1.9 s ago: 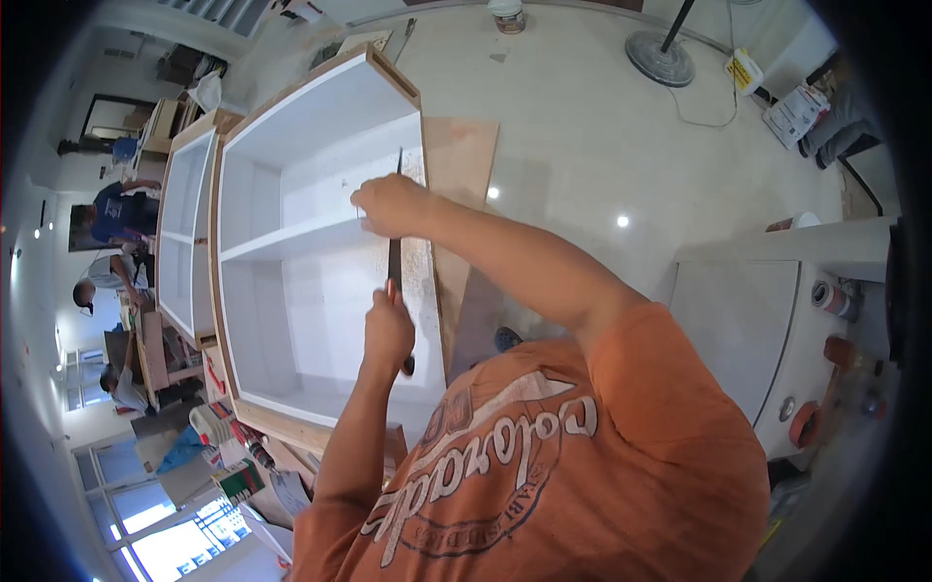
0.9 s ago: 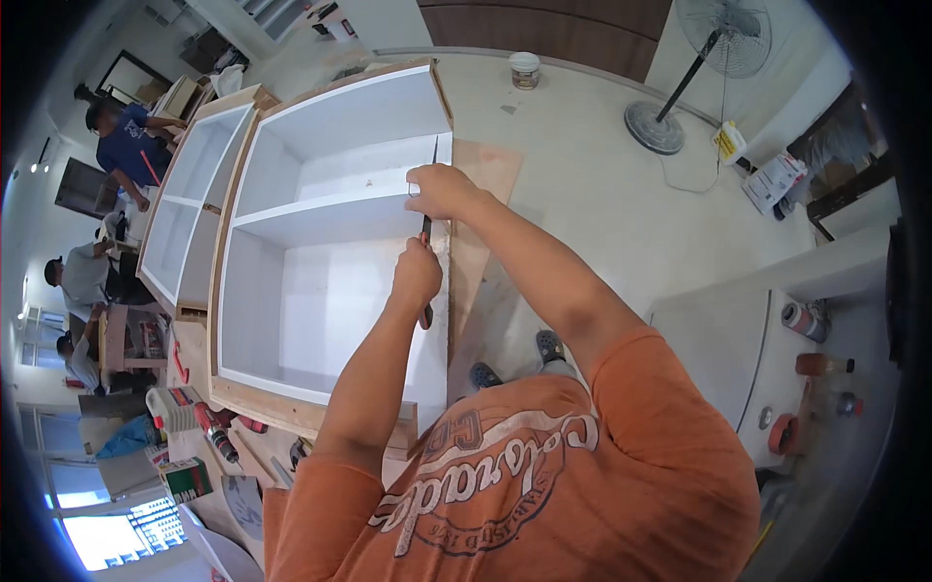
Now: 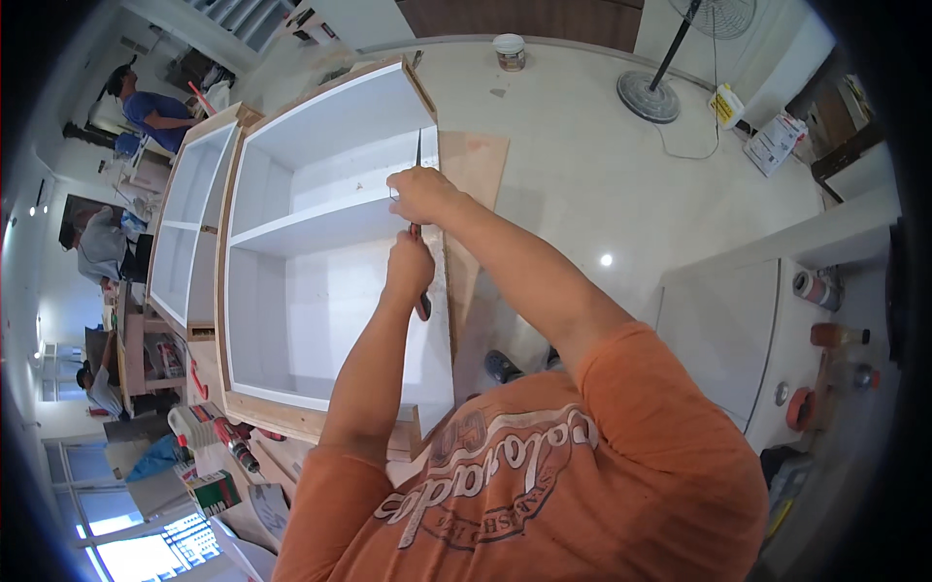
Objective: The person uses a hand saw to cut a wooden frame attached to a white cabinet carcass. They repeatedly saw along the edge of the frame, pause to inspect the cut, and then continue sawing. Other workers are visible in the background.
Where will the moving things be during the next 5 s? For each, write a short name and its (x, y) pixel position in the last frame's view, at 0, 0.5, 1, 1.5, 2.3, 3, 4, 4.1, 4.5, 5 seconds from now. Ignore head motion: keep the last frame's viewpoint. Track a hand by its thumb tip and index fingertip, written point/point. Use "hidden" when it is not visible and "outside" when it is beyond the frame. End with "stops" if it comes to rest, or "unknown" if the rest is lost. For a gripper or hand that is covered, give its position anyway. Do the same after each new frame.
hand saw with orange and black handle: (415, 230) (415, 242) (416, 270) (413, 241) (417, 245) hidden (429, 251) stops
metal try square: hidden hidden hidden hidden hidden (315, 483) (315, 483) (312, 480) (312, 501) (247, 424)
left hand: (415, 246)/(408, 253) (419, 260)/(409, 268) (419, 279)/(409, 285) (418, 261)/(408, 268) (420, 259)/(412, 264) (419, 277)/(408, 253) (330, 488)/(323, 488) (334, 490)/(328, 489) (333, 509)/(322, 509) (287, 437)/(280, 419)
right hand: (398, 207)/(397, 197) (398, 211)/(407, 195) (403, 208)/(409, 193) (401, 210)/(400, 196) (406, 211)/(403, 200) (412, 188)/(419, 165) (431, 179)/(431, 160) (424, 187)/(423, 165) (418, 194)/(424, 174) (405, 205)/(413, 186)

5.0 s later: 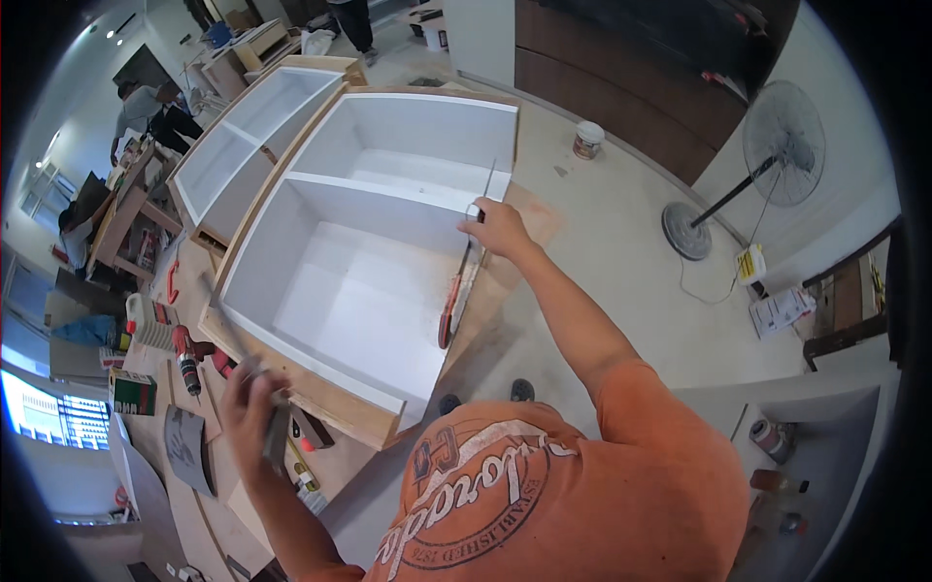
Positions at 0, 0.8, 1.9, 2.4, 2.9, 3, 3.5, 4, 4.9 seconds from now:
metal try square: (237, 346) (457, 241) (270, 503) (253, 434) (258, 422) stops
short dark pencil: (251, 430) (251, 430) (251, 430) (251, 430) (251, 430) (249, 428) (241, 351) (243, 338) (246, 319)
left hand: (264, 379)/(262, 359) (447, 257)/(447, 263) (269, 451)/(263, 432) (275, 439)/(275, 443) (261, 429)/(260, 435) (262, 430)/(261, 434) (255, 355)/(252, 350) (259, 309)/(258, 316) (255, 312)/(257, 315)
right hand: (461, 228)/(473, 216) (458, 228)/(469, 217) (484, 208)/(490, 199) (487, 205)/(494, 197) (492, 208)/(499, 202) (496, 208)/(504, 202) (506, 214)/(516, 206) (499, 228)/(509, 223) (496, 229)/(505, 221)

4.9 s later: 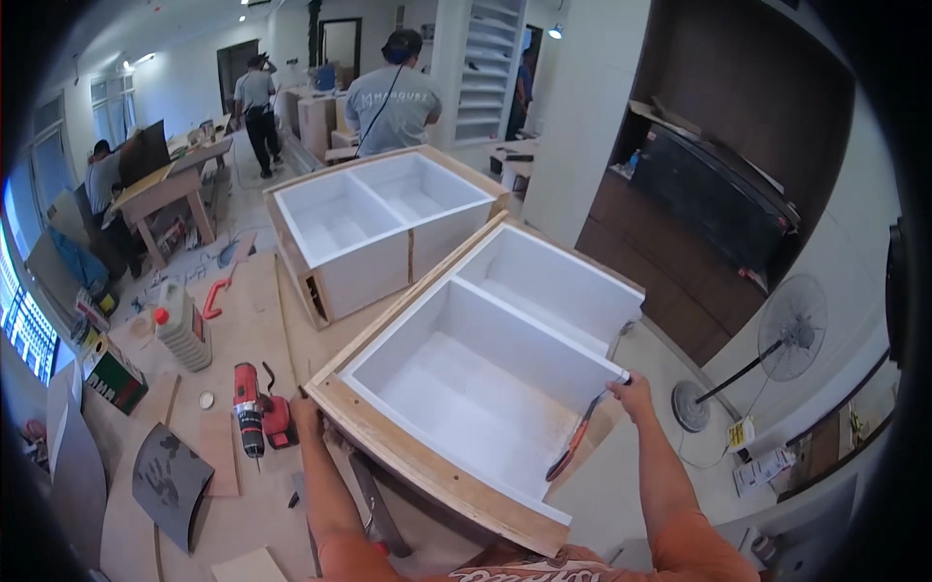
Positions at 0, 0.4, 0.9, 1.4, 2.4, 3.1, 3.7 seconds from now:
short dark pencil: (303, 393) (270, 419) (377, 418) (590, 389) (574, 358) (577, 348) (569, 350)
small pale wood strip: hidden hidden hidden (614, 383) (572, 348) (565, 342) (543, 341)
left hand: (309, 388)/(308, 391) (280, 417)/(284, 414) (406, 410)/(398, 395) (600, 396)/(594, 397) (586, 370)/(578, 374) (589, 360)/(582, 368) (579, 359)/(571, 365)
right hand: (601, 382)/(607, 377) (594, 378)/(600, 372) (600, 377)/(612, 355) (612, 392)/(606, 394) (603, 373)/(609, 365) (588, 371)/(589, 368) (581, 372)/(584, 370)

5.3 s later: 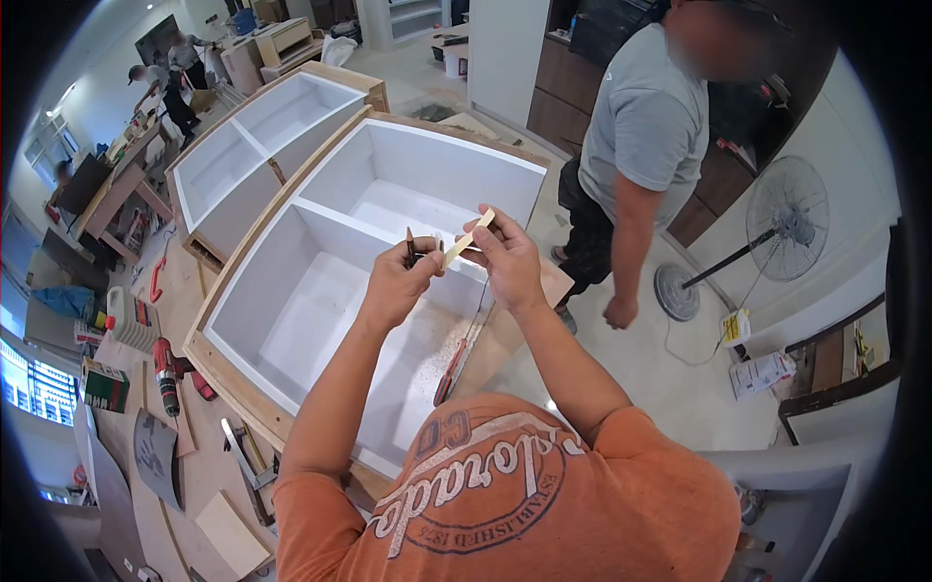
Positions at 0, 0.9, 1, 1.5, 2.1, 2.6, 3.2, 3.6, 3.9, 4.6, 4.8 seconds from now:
short dark pencil: (411, 249) (426, 271) (431, 276) (465, 266) (458, 273) (452, 277) (435, 292) (448, 299) (450, 301) stops
small pale wood strip: (466, 240) (459, 268) (461, 272) (457, 247) (460, 250) (453, 253) (431, 262) (435, 270) (435, 267) (432, 275) (434, 277)
left hand: (440, 250)/(440, 250) (472, 288)/(458, 264) (458, 289)/(456, 271) (464, 275)/(456, 272) (461, 280)/(448, 281) (451, 281)/(440, 282) (447, 294)/(436, 293) (458, 297)/(452, 296) stops
right hand: (479, 228)/(478, 209) (464, 288)/(446, 287) (468, 296)/(458, 295) (461, 293)/(473, 278) (459, 293)/(471, 286) (463, 295)/(469, 288) (457, 298)/(465, 288) (463, 299)/(475, 287) (469, 296)/(482, 289) stops

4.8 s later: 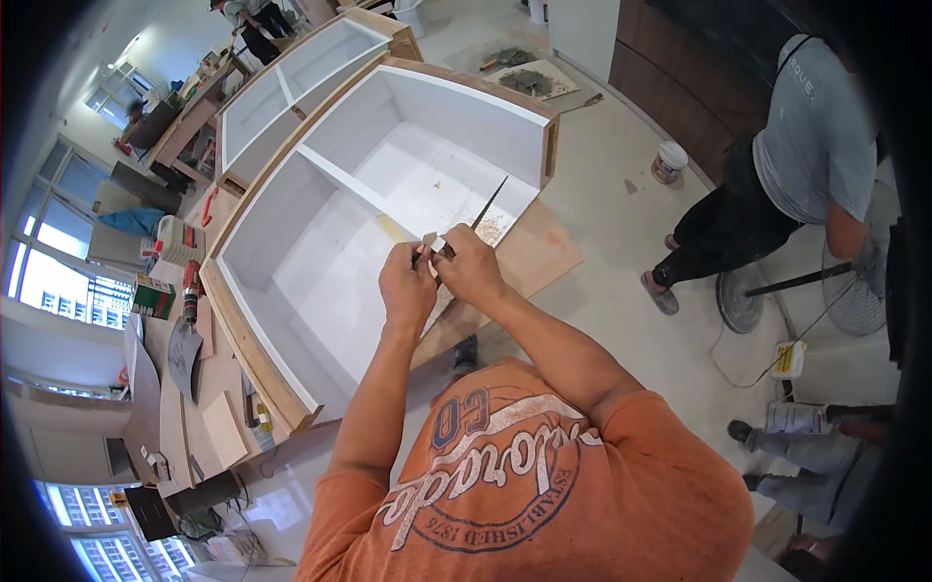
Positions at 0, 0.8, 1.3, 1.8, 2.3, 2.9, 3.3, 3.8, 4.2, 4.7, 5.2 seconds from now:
short dark pencil: (415, 258) (438, 251) (428, 254) (431, 254) (445, 246) (434, 253) (426, 251) (400, 234) (373, 330) (386, 410) (453, 541)
small pale wood strip: (392, 228) (401, 217) (400, 214) (397, 217) (397, 216) (395, 217) (394, 217) (429, 250) (429, 250) (429, 250) hidden
left hand: (425, 249)/(421, 247) (420, 254)/(430, 232) (423, 257)/(430, 232) (426, 259)/(434, 241) (432, 256)/(445, 228) (424, 255)/(440, 236) (425, 251)/(437, 233) (414, 240)/(409, 206) (357, 345)/(379, 310) (363, 405)/(378, 396) (449, 528)/(460, 523)
right hand: (437, 254)/(448, 249) (440, 260)/(446, 249) (447, 241)/(444, 224) (440, 247)/(439, 227) (448, 256)/(446, 225) (446, 253)/(442, 232) (440, 252)/(438, 231) (471, 258)/(481, 220) (383, 339)/(379, 320) (408, 426)/(402, 420) (471, 567)/(471, 557)

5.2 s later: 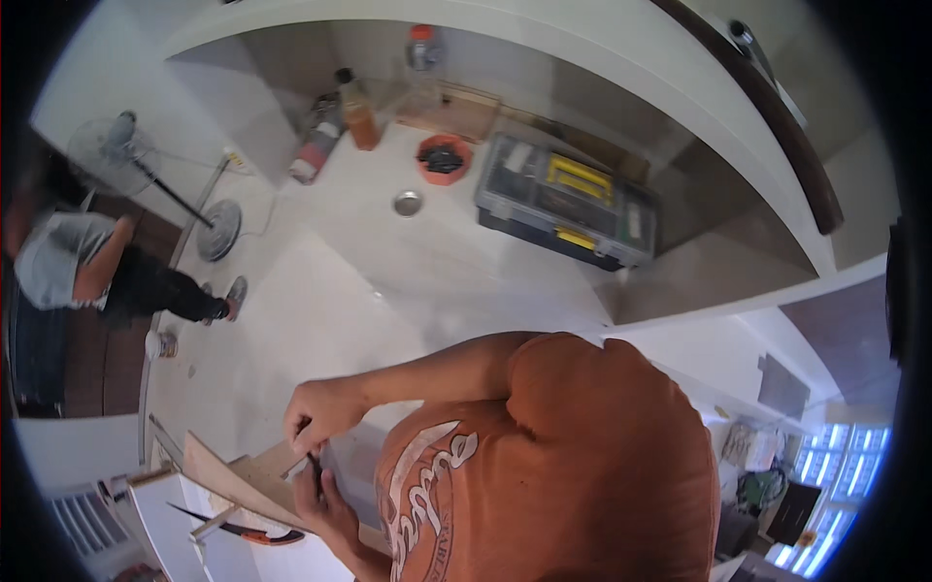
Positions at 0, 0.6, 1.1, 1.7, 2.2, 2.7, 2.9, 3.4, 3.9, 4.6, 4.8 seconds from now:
short dark pencil: (315, 469) (463, 324) (417, 317) (437, 250) (458, 196) (546, 200) hidden hidden hidden hidden hidden
left hand: (324, 471)/(317, 463) (456, 340)/(462, 324) (425, 334)/(429, 327) (465, 256)/(461, 267) (487, 191)/(485, 217) (535, 209)/(546, 199) (544, 207)/(556, 199) (519, 236)/(525, 223) (509, 203)/(517, 170) (480, 270)/(491, 226) (458, 324)/(460, 294)
right hand: (304, 450)/(307, 449) (582, 254)/(585, 230) (598, 250)/(603, 236) (623, 255)/(603, 259) (629, 247)/(613, 255) (641, 219)/(631, 219) (636, 229)/(626, 232) (630, 244)/(617, 247) (608, 266)/(610, 262) (585, 270)/(604, 241) (554, 306)/(556, 308)

